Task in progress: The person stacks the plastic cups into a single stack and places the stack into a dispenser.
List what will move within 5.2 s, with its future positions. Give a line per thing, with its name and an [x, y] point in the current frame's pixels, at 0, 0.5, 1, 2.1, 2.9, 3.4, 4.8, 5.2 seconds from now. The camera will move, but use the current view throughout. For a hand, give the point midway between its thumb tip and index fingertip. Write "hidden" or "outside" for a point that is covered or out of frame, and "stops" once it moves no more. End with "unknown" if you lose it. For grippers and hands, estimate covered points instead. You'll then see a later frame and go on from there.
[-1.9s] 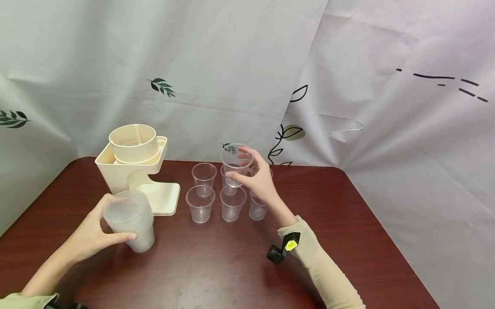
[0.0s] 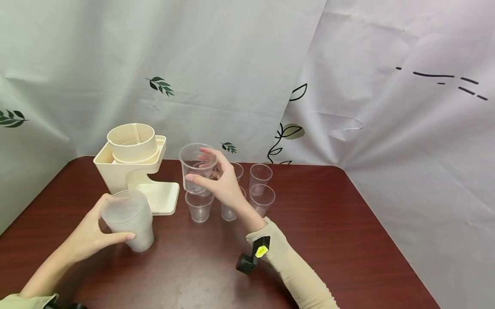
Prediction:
clear plastic cup: [198, 167] [188, 166] [178, 163] [144, 172] [129, 179] [125, 187] [122, 204] [122, 208]
right hand: [189, 163] [183, 160] [171, 161] [141, 167] [125, 177] [125, 181] [120, 198] [121, 202]

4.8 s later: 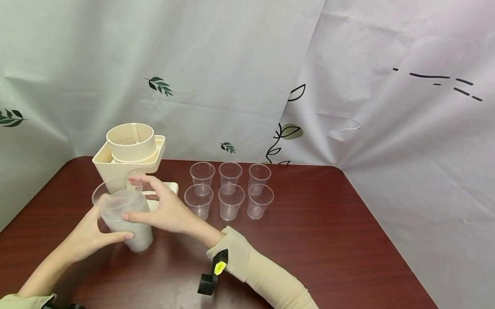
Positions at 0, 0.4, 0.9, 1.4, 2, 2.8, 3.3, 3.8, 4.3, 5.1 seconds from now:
right hand: [119, 197] [120, 201] [123, 201] [124, 204] [124, 205] [139, 200] [164, 192] [188, 186] [211, 185] [245, 188]

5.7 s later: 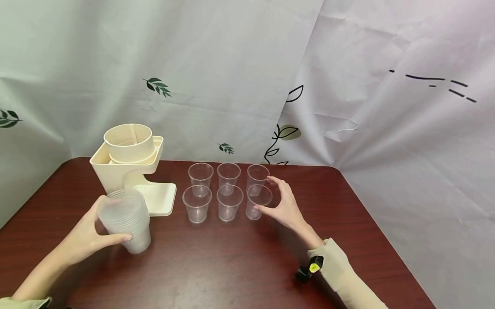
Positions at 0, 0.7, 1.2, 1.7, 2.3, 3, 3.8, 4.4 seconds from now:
clear plastic cup: [258, 202] [258, 202] [258, 202] [257, 202] [257, 201] [258, 199] [261, 190] [258, 182]
right hand: [258, 194] [258, 200] [254, 202] [252, 201] [255, 200] [255, 197] [258, 188] [255, 179]

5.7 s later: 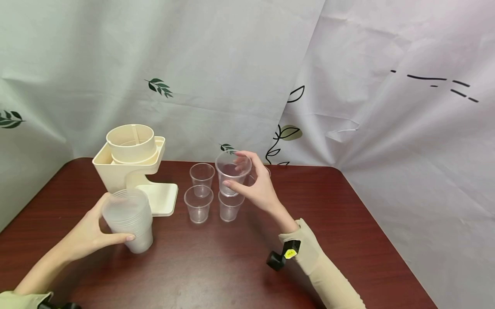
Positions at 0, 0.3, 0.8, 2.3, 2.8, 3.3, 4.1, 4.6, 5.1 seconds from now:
clear plastic cup: [232, 173] [221, 170] [201, 167] [148, 168] [129, 173] [127, 181] [129, 195] [129, 201] [129, 203]
left hand: [123, 219] [126, 217] [128, 213] stops
right hand: [227, 169] [215, 166] [197, 165] [141, 161] [128, 167] [126, 173] [125, 186] [126, 193] [126, 193]

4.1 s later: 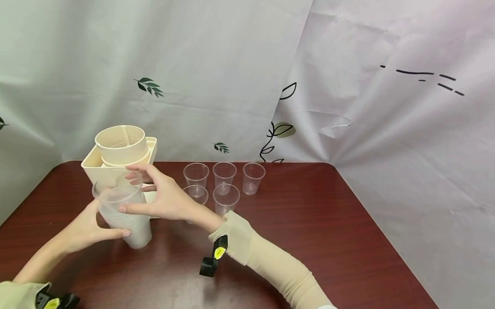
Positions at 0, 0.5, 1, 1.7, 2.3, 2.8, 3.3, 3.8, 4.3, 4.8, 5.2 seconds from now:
clear plastic cup: [121, 197] [121, 204] [122, 206] [123, 208] hidden hidden hidden hidden hidden hidden hidden
right hand: [116, 189] [118, 196] [118, 196] [119, 198] [124, 197] [145, 192] [172, 180] [203, 172] [223, 170] [239, 167] [248, 167]

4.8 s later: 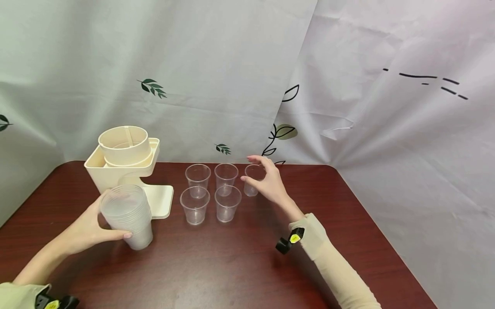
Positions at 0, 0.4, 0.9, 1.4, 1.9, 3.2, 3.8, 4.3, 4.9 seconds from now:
clear plastic cup: [253, 180] [253, 180] [253, 180] [253, 180] [253, 180] [256, 178] [258, 172] [257, 166] [248, 163]
right hand: [241, 169] [250, 169] [258, 170] [256, 174] [250, 177] [254, 175] [255, 167] [254, 161] [244, 157]

